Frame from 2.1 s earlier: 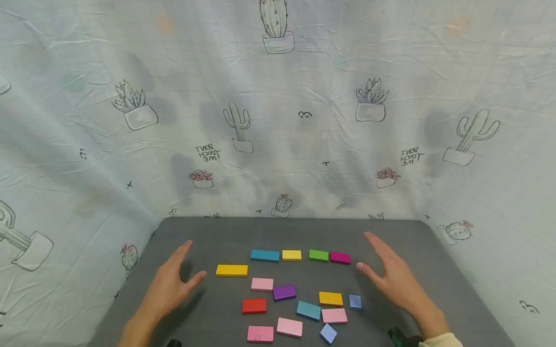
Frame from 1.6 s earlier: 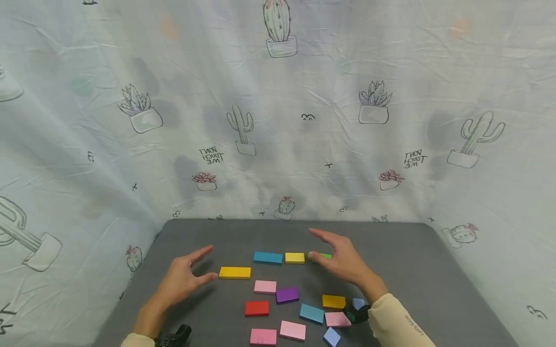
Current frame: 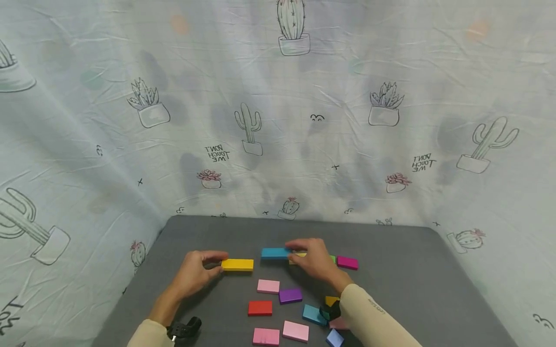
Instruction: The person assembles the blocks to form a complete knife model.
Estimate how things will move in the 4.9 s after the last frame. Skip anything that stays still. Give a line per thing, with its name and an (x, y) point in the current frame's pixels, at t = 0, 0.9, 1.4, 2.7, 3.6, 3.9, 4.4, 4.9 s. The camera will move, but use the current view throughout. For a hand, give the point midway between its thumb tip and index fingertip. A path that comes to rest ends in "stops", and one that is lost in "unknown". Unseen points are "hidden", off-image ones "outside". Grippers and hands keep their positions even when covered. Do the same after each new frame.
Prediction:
long golden-yellow block: (237, 265) (252, 273) stops
long blue block: (276, 254) (285, 275) stops
short light-yellow block: (298, 257) (298, 257) (298, 257) (298, 257) (298, 260) (301, 257) (319, 262) (320, 269)
left hand: (221, 267) (237, 274) (240, 275) (245, 277) stops
right hand: (284, 254) (292, 277) (291, 277) (300, 260) (299, 260) (304, 256) (324, 263) (325, 271)

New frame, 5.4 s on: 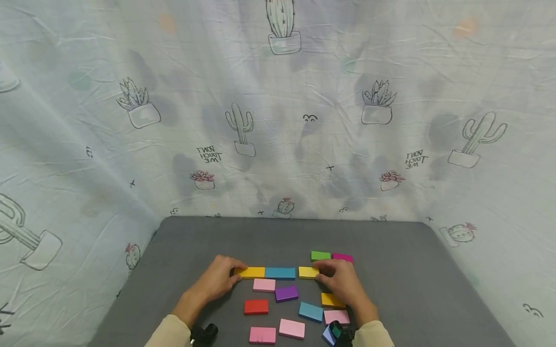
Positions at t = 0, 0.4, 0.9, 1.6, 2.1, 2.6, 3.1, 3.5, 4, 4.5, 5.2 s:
green block: (321, 255) (321, 255) (321, 255) (321, 255) (321, 255) (321, 258) (326, 257) (343, 269) (339, 274) (328, 277) (327, 276)
right hand: (312, 275) (309, 276) (307, 277) (325, 255) (327, 256) (324, 259) (330, 256) (347, 270) (344, 275) (333, 278) (330, 279)

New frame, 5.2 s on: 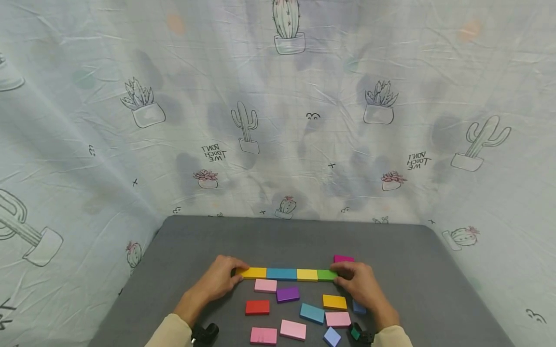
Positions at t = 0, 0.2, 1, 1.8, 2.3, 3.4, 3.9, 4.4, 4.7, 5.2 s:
magenta block: (344, 258) (344, 258) (344, 258) (345, 261) (350, 263) (347, 273) stops
right hand: (331, 278) (331, 278) (352, 257) (350, 262) (357, 263) (352, 274) (352, 275) (352, 271) (350, 271) (352, 276)

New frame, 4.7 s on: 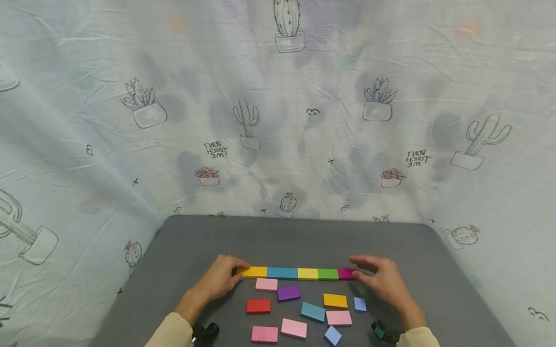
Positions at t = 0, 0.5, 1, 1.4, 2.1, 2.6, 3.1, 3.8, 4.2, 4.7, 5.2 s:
purple block: (288, 293) (288, 293) (288, 293) (288, 293) (288, 293) (287, 292) (303, 284) (312, 287) stops
right hand: (351, 269) (352, 275) (352, 275) (348, 271) (296, 290) (289, 294) (308, 286) (315, 290) stops

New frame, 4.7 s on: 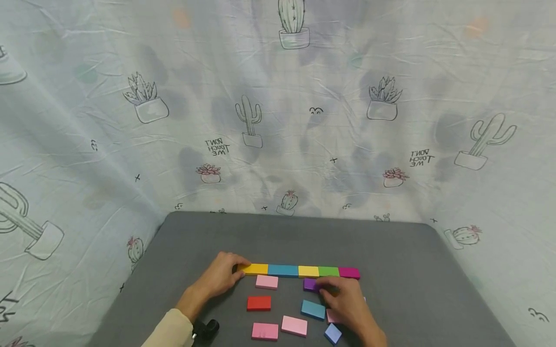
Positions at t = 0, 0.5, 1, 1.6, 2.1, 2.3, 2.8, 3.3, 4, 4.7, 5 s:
light pink block: (267, 281) (267, 281) (267, 281) (267, 281) (267, 281) (267, 281) (266, 282) (263, 284) (262, 284) (289, 284) (291, 284)
right hand: (315, 290) (317, 287) (316, 286) (303, 284) (278, 285) (274, 285) (271, 285) (267, 288) (264, 286) (293, 286) (294, 288)

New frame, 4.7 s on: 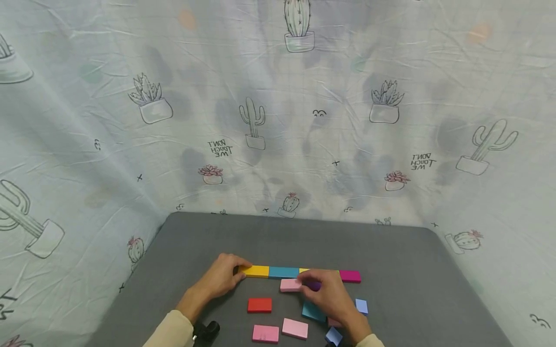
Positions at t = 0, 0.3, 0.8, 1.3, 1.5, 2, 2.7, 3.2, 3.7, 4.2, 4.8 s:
short teal-blue block: (313, 312) (313, 312) (313, 312) (313, 312) (313, 312) (313, 312) (313, 312) (313, 312) (314, 311) (317, 301) (318, 298)
right hand: (295, 287) (296, 289) (290, 290) (291, 289) (293, 289) (295, 285) (315, 301) (317, 309) (316, 320) (319, 307) (320, 304)

